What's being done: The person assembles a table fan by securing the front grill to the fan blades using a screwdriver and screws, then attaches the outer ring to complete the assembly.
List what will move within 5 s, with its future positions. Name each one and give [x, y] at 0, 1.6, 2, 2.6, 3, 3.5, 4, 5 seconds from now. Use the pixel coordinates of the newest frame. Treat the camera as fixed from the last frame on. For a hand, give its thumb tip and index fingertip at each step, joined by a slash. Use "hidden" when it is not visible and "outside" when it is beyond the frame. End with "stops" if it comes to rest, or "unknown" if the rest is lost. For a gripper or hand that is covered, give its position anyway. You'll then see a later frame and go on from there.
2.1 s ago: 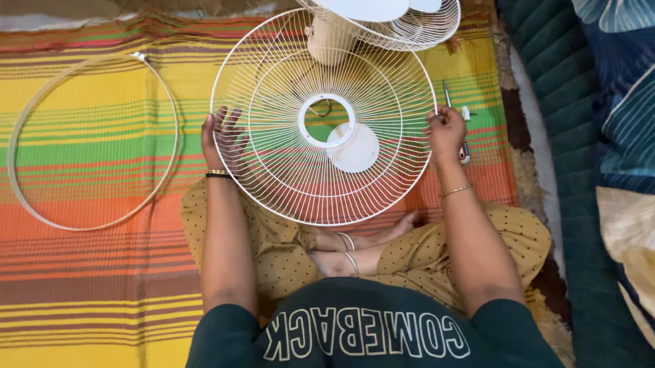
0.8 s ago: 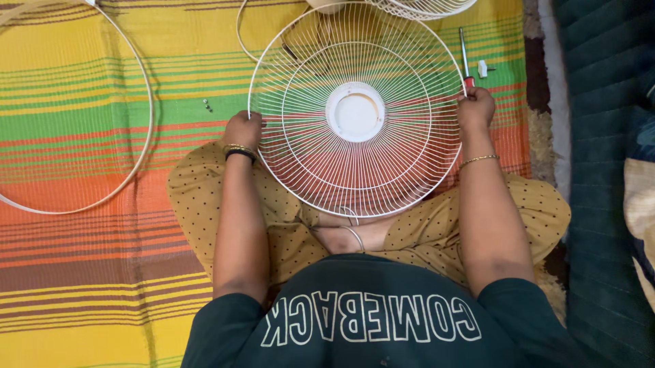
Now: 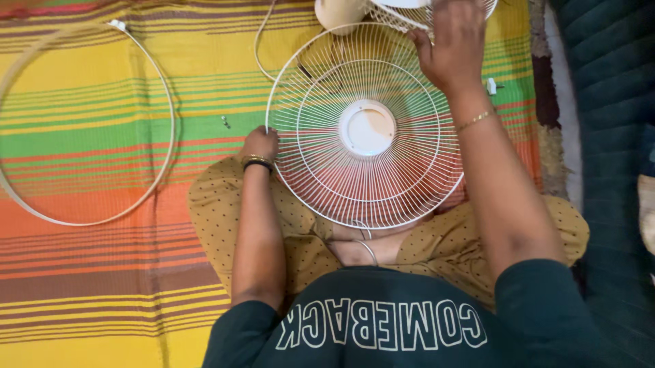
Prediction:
table fan body with blades and rear grill: [409, 8] hidden [393, 47] stops
left hand: [273, 127]/[272, 133] [280, 117]/[265, 111] [278, 121]/[263, 112] [276, 126]/[271, 122] [273, 122]/[270, 116] [273, 117]/[270, 111] [273, 117]/[269, 109] [273, 110]/[269, 103]

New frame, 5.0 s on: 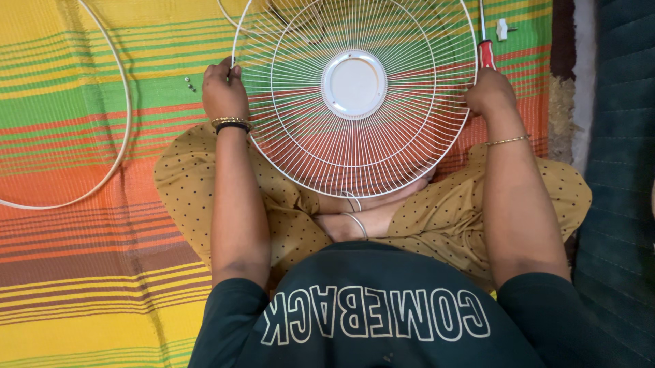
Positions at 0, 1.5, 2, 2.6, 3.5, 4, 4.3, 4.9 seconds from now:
small metal screw: [191, 86] hidden hidden [326, 101] [342, 105] [343, 107] stops
left hand: [235, 67]/[231, 59] [199, 96]/[193, 96] [203, 100]/[194, 99] [318, 97]/[318, 97] [252, 90]/[226, 72] [245, 95]/[240, 87] [244, 94]/[240, 87] [267, 87]/[254, 57]
right hand: [472, 97]/[474, 92] [456, 84]/[478, 67] [455, 81]/[476, 66] [344, 108]/[340, 98] [344, 109]/[345, 105] [344, 109]/[345, 106] [342, 110]/[345, 108] [337, 110]/[341, 109]

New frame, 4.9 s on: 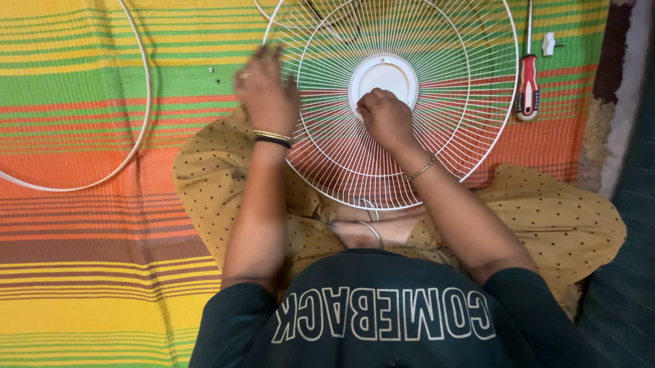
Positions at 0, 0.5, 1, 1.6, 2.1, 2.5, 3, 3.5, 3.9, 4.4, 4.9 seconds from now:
red and white screwdriver: [529, 63] [529, 63] [529, 63] [519, 64] outside [408, 146] [382, 116] [381, 116] [387, 112] [368, 115] [364, 93]
left hand: [289, 80]/[279, 49] [348, 126]/[340, 77] [348, 126]/[342, 77] [345, 117]/[352, 100] [346, 115]/[349, 101] [349, 117]/[349, 102] [351, 117]/[352, 107] [352, 117]/[353, 109] [352, 116]/[353, 109] [354, 115]/[351, 108] [355, 112]/[352, 105]
right hand: [357, 109]/[362, 108] [355, 110]/[363, 107] [377, 94]/[384, 98] [496, 92]/[523, 69] outside [406, 93]/[433, 78] [387, 87]/[412, 75] [380, 88]/[405, 74] [387, 73]/[417, 65] [367, 91]/[402, 50] [357, 103]/[388, 58]

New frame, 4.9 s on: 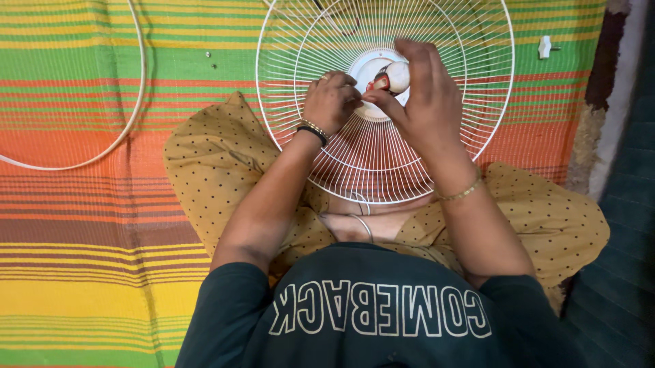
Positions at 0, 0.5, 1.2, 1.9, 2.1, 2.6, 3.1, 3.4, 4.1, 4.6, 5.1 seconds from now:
red and white screwdriver: [381, 83] [383, 89] [381, 89] [381, 92] [379, 93] [374, 93] [372, 91] [368, 96] [375, 95] [370, 93] [506, 65]
left hand: [359, 105]/[356, 98] [368, 112]/[372, 85] [376, 104]/[369, 71] [373, 103]/[371, 45] [372, 102]/[367, 43] [370, 102]/[360, 38] [367, 100]/[357, 37] [359, 93]/[362, 35] [372, 107]/[354, 46] [368, 107]/[355, 54] [380, 136]/[379, 101]
right hand: [364, 95]/[400, 50] [358, 107]/[391, 55] [391, 106]/[390, 74] [378, 99]/[385, 75] [374, 104]/[381, 77] [375, 97]/[370, 76] [369, 96]/[375, 76] [358, 102]/[373, 80] [369, 98]/[366, 76] [360, 100]/[374, 74] [501, 70]/[563, 43]

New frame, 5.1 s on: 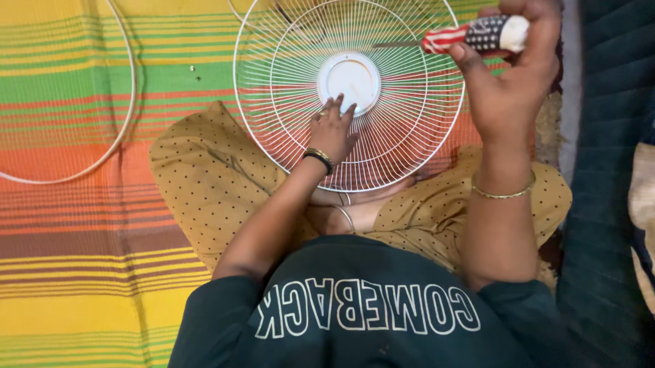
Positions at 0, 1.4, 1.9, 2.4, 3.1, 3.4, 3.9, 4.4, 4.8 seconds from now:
white wire front fan grill: [349, 84] [362, 85] [368, 94] [368, 94] [368, 94] [368, 94] [353, 100] stops
red and white screwdriver: [440, 41] [431, 55] [484, 56] [446, 50] [408, 76] [390, 93] [338, 125] stops
left hand: [356, 135]/[351, 101] [359, 97]/[351, 69] outside unknown
right hand: [446, 52]/[493, 23] [435, 61]/[464, 38] [495, 61]/[534, 41] [454, 60]/[481, 36] [413, 83]/[429, 61] [389, 107]/[390, 89] [335, 168]/[326, 160] [331, 167]/[324, 160] [327, 166]/[319, 160]

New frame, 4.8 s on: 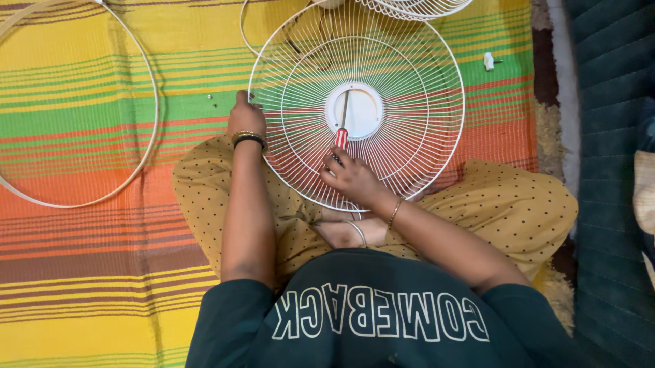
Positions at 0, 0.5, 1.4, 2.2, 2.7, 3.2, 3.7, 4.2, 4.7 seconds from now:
red and white screwdriver: [342, 135] [348, 127] [416, 92] [426, 85] [425, 94] [401, 96] [397, 99] [292, 92] [237, 92]
left hand: [252, 106]/[250, 98] [256, 110]/[247, 83] [339, 109]/[346, 81] [384, 135]/[377, 123] [383, 140]/[375, 120] [376, 131]/[352, 103] [380, 133]/[355, 100] [225, 97]/[224, 92] [214, 109]/[209, 107]
right hand: [335, 175]/[327, 170] [344, 161]/[336, 157] [428, 99]/[443, 80] [446, 90]/[458, 71] [438, 96]/[449, 77] [411, 104]/[417, 88] [408, 111]/[417, 97] [317, 106]/[321, 86] [259, 98]/[258, 82]

